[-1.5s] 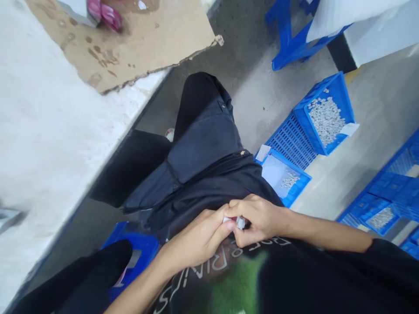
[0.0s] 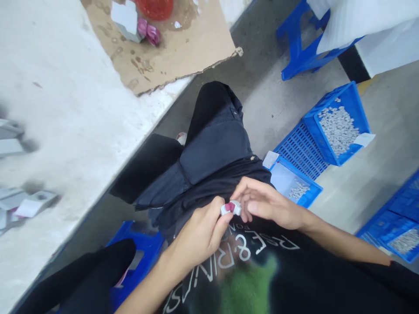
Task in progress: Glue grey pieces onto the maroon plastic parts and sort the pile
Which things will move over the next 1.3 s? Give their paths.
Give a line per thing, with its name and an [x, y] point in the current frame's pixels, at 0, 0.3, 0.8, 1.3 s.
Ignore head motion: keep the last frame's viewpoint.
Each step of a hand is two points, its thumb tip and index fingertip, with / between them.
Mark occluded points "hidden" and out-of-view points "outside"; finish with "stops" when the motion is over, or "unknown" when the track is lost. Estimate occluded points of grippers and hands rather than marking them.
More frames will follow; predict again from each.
maroon part with grey ends: [230, 208] [239, 213] [234, 214] [228, 214]
left hand: [230, 211]/[222, 223] [235, 220]/[231, 221] [243, 230]/[230, 229] [229, 215]/[221, 228]
right hand: [238, 213]/[231, 204] [237, 224]/[243, 221] [236, 225]/[248, 227] [232, 220]/[238, 226]

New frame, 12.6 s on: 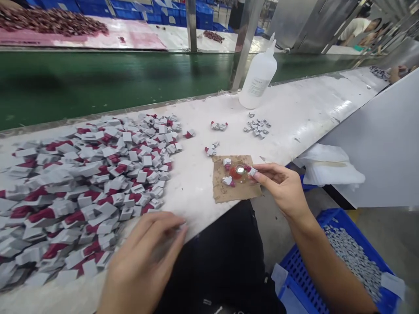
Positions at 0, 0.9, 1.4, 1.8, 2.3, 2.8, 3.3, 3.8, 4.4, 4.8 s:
maroon and grey plastic part: [251, 171] [249, 172] [249, 172] [255, 172] [245, 186] [240, 199] [228, 191] [174, 180] hidden hidden
small grey plastic piece: [183, 227] [189, 208] [188, 213] [216, 195] [233, 186] [232, 197] [221, 189] hidden hidden hidden
left hand: [177, 232]/[178, 228] [193, 213]/[195, 204] [191, 214]/[193, 210] [223, 201]/[216, 194] [242, 190]/[239, 183] [241, 202]/[241, 196] [202, 222]/[202, 204] [135, 253]/[126, 243] [139, 248]/[128, 239] [135, 255]/[121, 246]
right hand: [251, 173]/[251, 168] [249, 174]/[249, 169] [249, 175]/[249, 170] [257, 174]/[256, 167] [248, 191]/[244, 180] [242, 203]/[240, 194] [231, 197]/[227, 186] [181, 183]/[174, 182] [139, 209]/[142, 206] [144, 212]/[149, 206]

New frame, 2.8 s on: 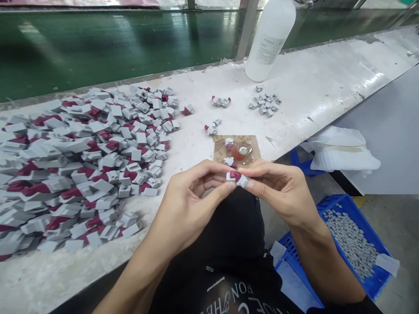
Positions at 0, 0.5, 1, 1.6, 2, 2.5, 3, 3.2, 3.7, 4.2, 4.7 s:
maroon and grey plastic part: [239, 179] [227, 170] [169, 159] hidden hidden hidden hidden hidden hidden hidden hidden
small grey plastic piece: [230, 176] [218, 169] hidden hidden hidden hidden hidden hidden hidden hidden hidden
maroon and grey plastic part: hidden hidden hidden hidden hidden [44, 158] [62, 163] [103, 180] hidden hidden hidden
left hand: [240, 182]/[240, 175] [198, 201]/[198, 183] [134, 228]/[122, 219] [137, 223]/[123, 215] [133, 229]/[116, 221] [48, 167]/[42, 154] [71, 170]/[67, 150] [116, 184]/[110, 174] [144, 209]/[134, 193] [141, 214]/[130, 200] [122, 217]/[89, 200]
right hand: [242, 184]/[239, 173] [229, 177]/[226, 165] [176, 162]/[169, 160] [132, 187]/[135, 184] [136, 190]/[141, 184] [150, 169]/[155, 165] [156, 164]/[160, 167] [163, 162]/[163, 159] [128, 156]/[97, 138] [100, 131]/[113, 130] [121, 142]/[116, 128]

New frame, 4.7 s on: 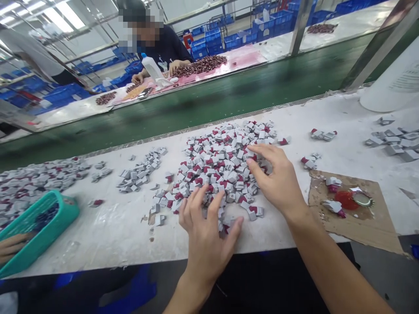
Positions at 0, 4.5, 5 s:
left hand: [232, 212]/[223, 192] [166, 197]/[163, 186] unknown

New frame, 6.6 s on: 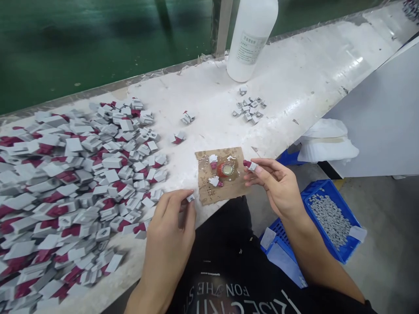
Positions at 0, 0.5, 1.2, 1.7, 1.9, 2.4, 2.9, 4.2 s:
maroon and grey plastic part: [249, 165] [239, 172] [237, 173] [239, 179] [237, 181] [229, 192] [246, 127] [138, 108]
small grey plastic piece: [191, 197] [195, 196] [206, 190] [223, 180] [223, 181] [219, 192] hidden hidden
left hand: [190, 202]/[194, 193] [192, 203]/[197, 191] [208, 196]/[208, 188] [229, 184]/[228, 176] [229, 186]/[228, 178] [225, 195]/[228, 187] [185, 230]/[189, 214] [182, 239]/[192, 224]
right hand: [252, 166]/[250, 162] [241, 175]/[240, 166] [242, 175]/[239, 168] [243, 183]/[239, 171] [241, 184]/[237, 174] [232, 194]/[224, 186] [242, 122]/[243, 123] [144, 123]/[136, 111]

